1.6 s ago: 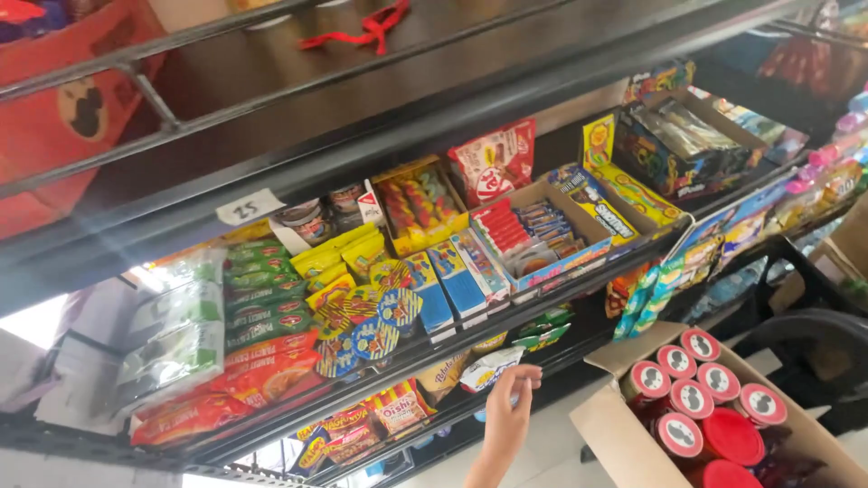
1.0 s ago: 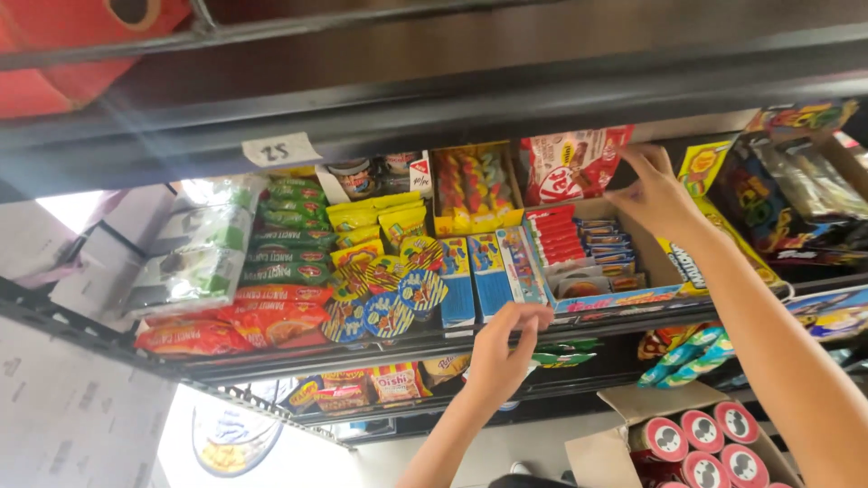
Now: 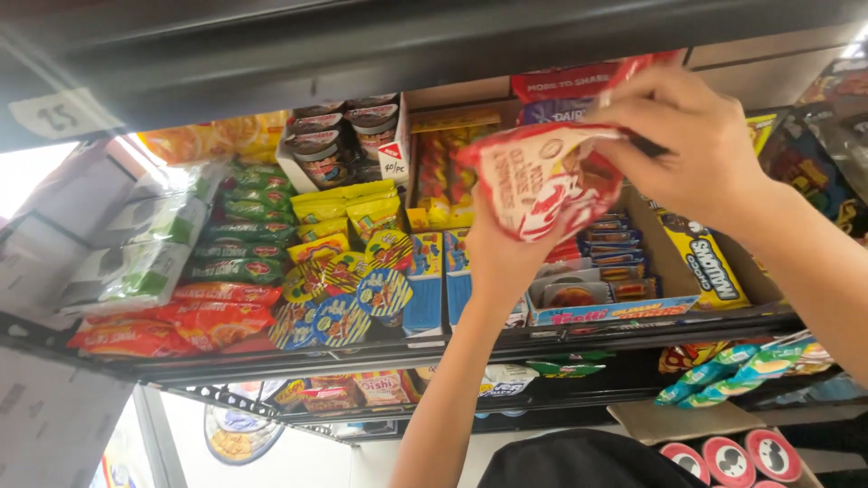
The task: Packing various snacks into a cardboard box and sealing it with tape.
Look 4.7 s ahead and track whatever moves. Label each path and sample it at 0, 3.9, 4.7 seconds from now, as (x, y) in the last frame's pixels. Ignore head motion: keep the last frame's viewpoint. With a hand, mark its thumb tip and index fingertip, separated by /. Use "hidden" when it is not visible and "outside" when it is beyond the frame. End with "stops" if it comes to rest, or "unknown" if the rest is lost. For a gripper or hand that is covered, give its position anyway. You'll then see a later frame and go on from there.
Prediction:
red and white KitKat bag: (545, 179) hidden outside
purple chocolate bag with red top: (576, 98) hidden outside
right hand: (605, 131)/(592, 109) outside outside

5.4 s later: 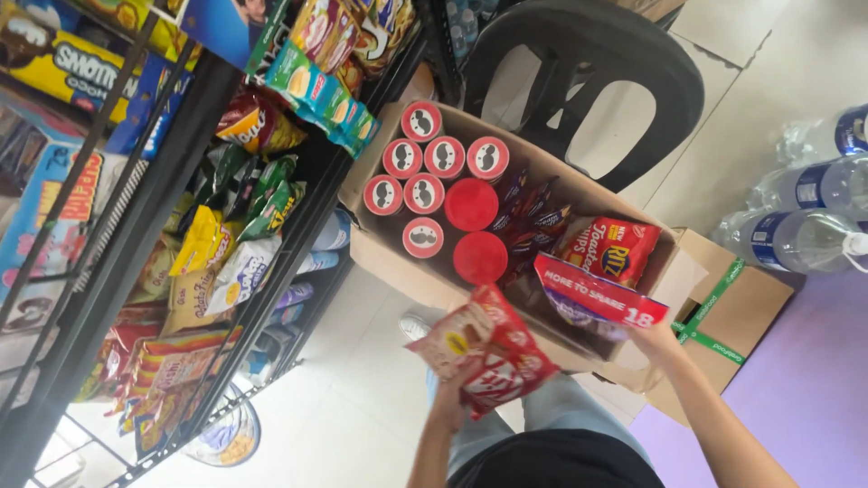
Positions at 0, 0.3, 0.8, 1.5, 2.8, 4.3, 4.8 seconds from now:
red and white KitKat bag: (484, 352) (433, 349) (542, 333) (551, 238) (539, 268) (480, 397) hidden
purple chocolate bag with red top: (597, 298) (539, 308) (545, 310) (555, 313) (555, 313) (555, 313) hidden
left hand: (478, 365)/(480, 352) (431, 368)/(431, 355) (525, 339)/(527, 329) (453, 366)/(453, 359) (456, 349)/(460, 343) (395, 369)/(397, 362) (313, 385)/(313, 376)
right hand: (607, 323)/(604, 310) (565, 322)/(560, 305) (572, 347)/(572, 327) (565, 252)/(581, 241) (548, 283)/(550, 264) (439, 282)/(437, 271) unknown

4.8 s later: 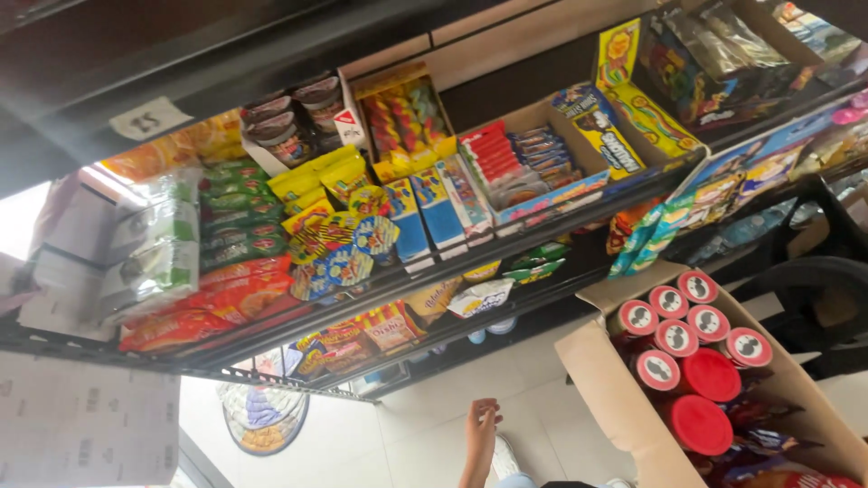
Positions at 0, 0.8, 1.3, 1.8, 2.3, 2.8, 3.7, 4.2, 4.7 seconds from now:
blue and yellow candy box: (438, 209) (438, 209) (438, 209) (430, 206) (384, 216) (383, 215) (435, 275) (394, 362) (394, 371)
teal candy box: (467, 195) (467, 195) (467, 195) (467, 195) (467, 195) (476, 215) (414, 216) (385, 303) (387, 312)
left hand: (490, 407)/(494, 400) (404, 249)/(387, 222) (402, 242)/(386, 220) (417, 238)/(385, 208) (431, 224)/(376, 218) (429, 224)/(371, 222) (436, 317)/(431, 259) (413, 407)/(401, 357) (408, 414)/(403, 358)

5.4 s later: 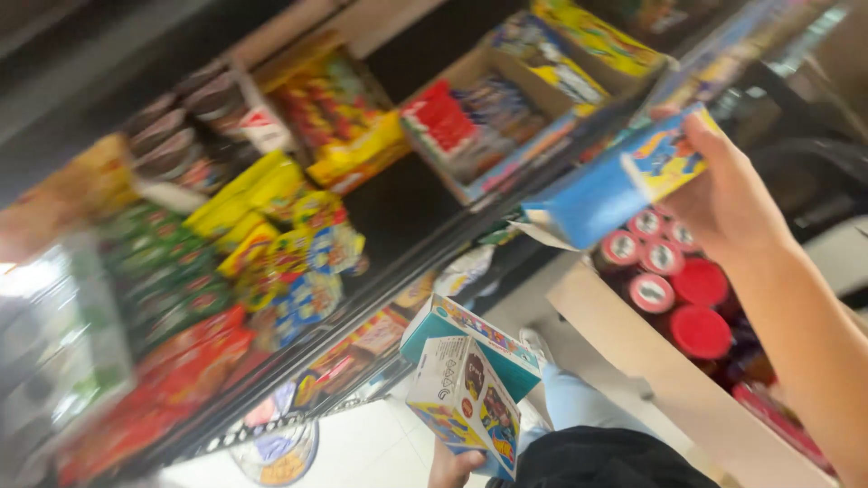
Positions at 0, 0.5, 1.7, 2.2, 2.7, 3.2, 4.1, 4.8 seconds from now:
blue and yellow candy box: (465, 404) (570, 388) (719, 429) (786, 428) (865, 416) (796, 366) (760, 362) (760, 362)
teal candy box: (477, 339) (599, 346) (692, 389) (752, 389) (852, 428) (817, 370) (804, 368) (804, 368)
blue and yellow candy box: (624, 183) outside (818, 380) (821, 376) (796, 342) stops
left hand: (476, 457)/(473, 392) (580, 429)/(558, 382) (759, 464)/(684, 417) (818, 444)/(735, 411) outside/(826, 409) (800, 400)/(774, 349) (775, 401)/(779, 364) outside
right hand: (693, 129)/(664, 119) outside (821, 360)/(856, 370) (812, 369)/(847, 367) outside/(857, 412) (818, 368)/outside outside (715, 379)/(716, 361)

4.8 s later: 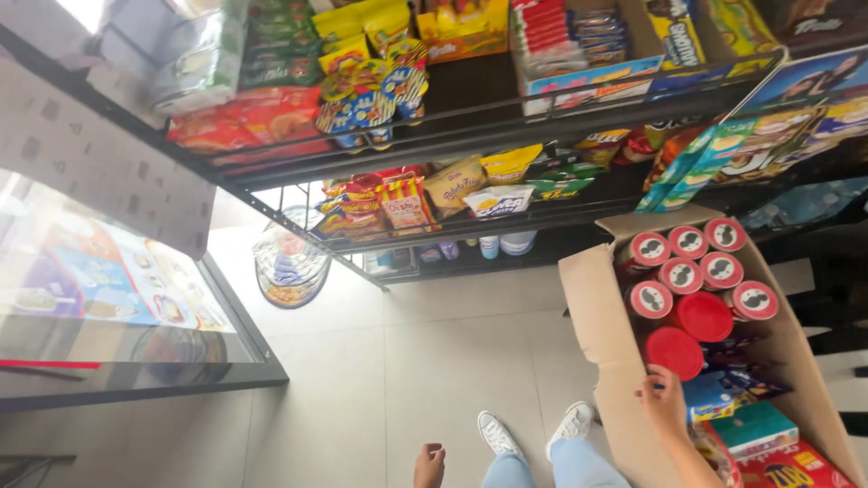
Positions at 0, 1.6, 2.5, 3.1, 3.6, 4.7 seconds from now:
right hand: (649, 377)/(660, 366) (573, 390)/(581, 379) (398, 94)/(390, 72) (390, 118)/(384, 91) (384, 97)/(381, 74) (375, 61)/(377, 45)

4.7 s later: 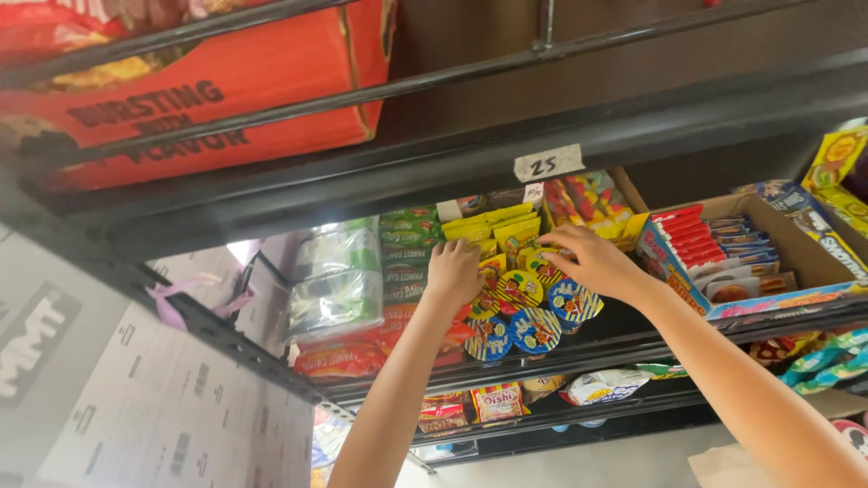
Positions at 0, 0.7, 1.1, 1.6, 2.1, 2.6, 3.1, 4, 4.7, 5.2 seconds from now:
bunch of yellow snack packets: (472, 241) (480, 250) (478, 245) (480, 246) (483, 247) (482, 246) (518, 234) outside outside outside
bunch of yellow snack packets: (517, 230) (510, 239) (512, 238) (510, 236) (512, 239) (523, 244) (610, 219) outside outside outside
left hand: (483, 271)/(478, 248) (463, 252)/(476, 242) (463, 246)/(471, 241) (463, 251)/(468, 244) (465, 251)/(471, 244) (466, 233)/(472, 227) (483, 257)/(488, 254) outside outside outside
right hand: (549, 259)/(544, 240) (522, 236)/(512, 207) (517, 227)/(515, 215) (517, 240)/(498, 216) (513, 236)/(492, 212) (521, 224)/(519, 218) (641, 207)/(651, 193) outside outside outside

